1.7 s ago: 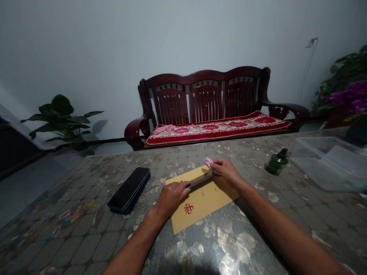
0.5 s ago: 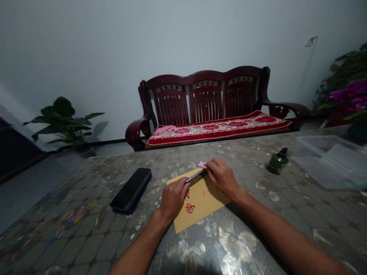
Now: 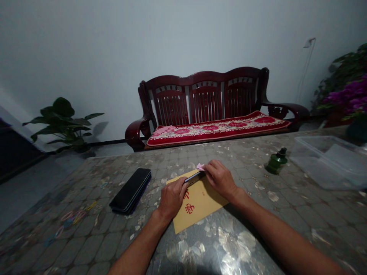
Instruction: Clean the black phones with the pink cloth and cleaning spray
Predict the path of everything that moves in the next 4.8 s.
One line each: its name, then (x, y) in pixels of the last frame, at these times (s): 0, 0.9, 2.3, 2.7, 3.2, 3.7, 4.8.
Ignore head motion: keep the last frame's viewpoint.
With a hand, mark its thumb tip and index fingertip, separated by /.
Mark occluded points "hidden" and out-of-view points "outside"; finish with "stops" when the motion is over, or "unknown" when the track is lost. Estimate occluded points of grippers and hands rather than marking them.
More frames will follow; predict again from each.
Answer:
dark blue-black smartphone: (196, 176) (200, 175) (200, 188) (201, 191) (201, 194) (201, 194) (202, 190)
small pink cloth: (201, 167) (215, 162) (207, 168) (206, 168) (199, 181) (198, 181) (205, 174)
left hand: (186, 183)/(187, 181) (188, 185)/(191, 183) (196, 210)/(196, 183) (196, 212)/(200, 191) (199, 216)/(200, 189) (199, 217)/(198, 187) (200, 214)/(197, 191)
right hand: (204, 172)/(200, 171) (214, 160)/(214, 168) (207, 168)/(208, 172) (206, 168)/(205, 170) (201, 180)/(200, 182) (201, 180)/(200, 183) (207, 177)/(204, 179)

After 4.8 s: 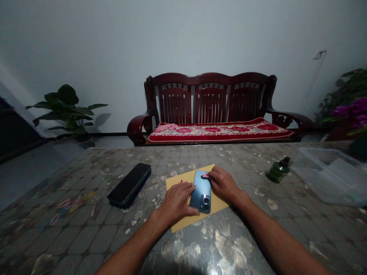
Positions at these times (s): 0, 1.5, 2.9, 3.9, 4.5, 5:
small pink cloth: (205, 176) (201, 182) (204, 182) (210, 174) (207, 180) (205, 183)
left hand: (198, 216)/(196, 192) (202, 210)/(198, 189) (191, 209)/(196, 191) (190, 197)/(194, 179) (196, 202)/(189, 189) (190, 206)/(190, 188)
right hand: (208, 178)/(204, 180) (204, 182)/(201, 185) (203, 182)/(205, 186) (207, 173)/(210, 178) (211, 180)/(208, 183) (211, 186)/(208, 189)

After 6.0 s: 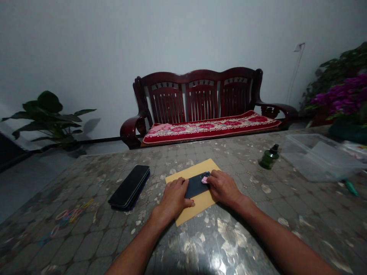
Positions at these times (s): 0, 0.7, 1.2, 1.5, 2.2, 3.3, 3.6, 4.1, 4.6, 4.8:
dark blue-black smartphone: (196, 186) (197, 186) (198, 184) (200, 183) (200, 183) (198, 178) stops
small pink cloth: (205, 180) (208, 177) (211, 176) (217, 166) (215, 174) (212, 170) (205, 175) (207, 177) (205, 178) (209, 174)
left hand: (192, 203)/(189, 184) (191, 202)/(190, 184) (190, 199)/(190, 180) (190, 198)/(190, 179) (190, 197)/(191, 180) (192, 191)/(192, 179) (194, 190)/(192, 179) (192, 191)/(194, 178) (191, 196)/(193, 183) (192, 200)/(191, 183)
right hand: (211, 184)/(208, 185) (213, 180)/(210, 181) (213, 175)/(213, 179) (216, 165)/(217, 170) (214, 172)/(217, 179) (214, 170)/(213, 173) (210, 176)/(207, 177) (212, 178)/(209, 178) (210, 179)/(207, 179) (215, 176)/(210, 176)

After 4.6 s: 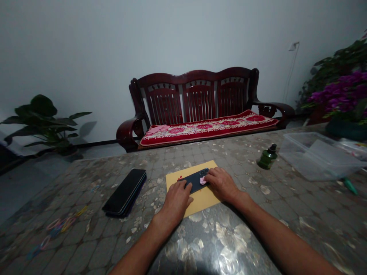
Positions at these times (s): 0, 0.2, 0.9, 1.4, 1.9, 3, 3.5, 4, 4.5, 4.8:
small pink cloth: (203, 180) (207, 176) (201, 182) (201, 181) (198, 184) (187, 182) (179, 181) (180, 178) (196, 169) (196, 170)
left hand: (189, 199)/(190, 186) (190, 204)/(188, 186) (183, 195)/(187, 190) (181, 193)/(187, 189) (186, 201)/(186, 190) (187, 201)/(187, 191) (185, 197)/(187, 189) stops
right hand: (208, 181)/(205, 181) (213, 178)/(208, 178) (207, 182)/(203, 182) (207, 181)/(203, 182) (204, 184)/(200, 185) (192, 183)/(190, 183) (182, 183)/(182, 182) (182, 176)/(183, 177) (197, 169)/(198, 170) (197, 169)/(197, 171)

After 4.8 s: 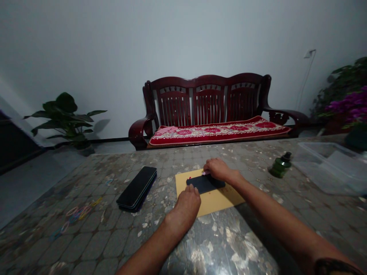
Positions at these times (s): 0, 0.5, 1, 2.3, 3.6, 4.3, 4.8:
small pink cloth: (205, 173) (219, 172) (226, 181) (215, 173) (211, 189) (216, 178) (219, 177)
left hand: (193, 198)/(195, 190) (193, 199)/(196, 192) (192, 198)/(195, 194) (199, 210)/(199, 187) (200, 207)/(198, 187) (204, 209)/(202, 194) (194, 200)/(212, 178)
right hand: (206, 172)/(206, 173) (220, 172)/(222, 173) (225, 181)/(227, 184) (215, 172)/(215, 177) (210, 187)/(216, 192) (213, 178)/(219, 183) (217, 177)/(219, 177)

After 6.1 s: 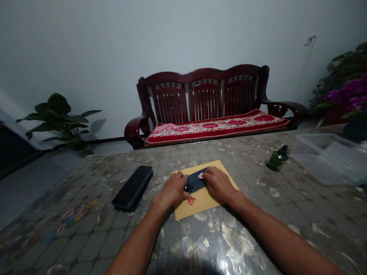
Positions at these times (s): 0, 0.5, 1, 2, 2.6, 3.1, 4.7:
dark blue-black smartphone: (196, 181) (195, 181) (196, 181) (197, 180) (197, 180) (202, 180) (203, 180)
small pink cloth: (201, 176) (201, 176) (201, 177) (201, 179) (207, 172) (212, 169) (217, 161)
left hand: (189, 198)/(189, 182) (188, 198)/(189, 182) (188, 198)/(189, 182) (190, 193)/(188, 181) (187, 195)/(190, 182) (186, 196)/(192, 183) (192, 186)/(190, 175)
right hand: (206, 178)/(201, 177) (205, 178)/(200, 177) (207, 181)/(201, 179) (207, 183)/(202, 180) (210, 175)/(206, 176) (210, 167)/(213, 174) (216, 160)/(216, 166)

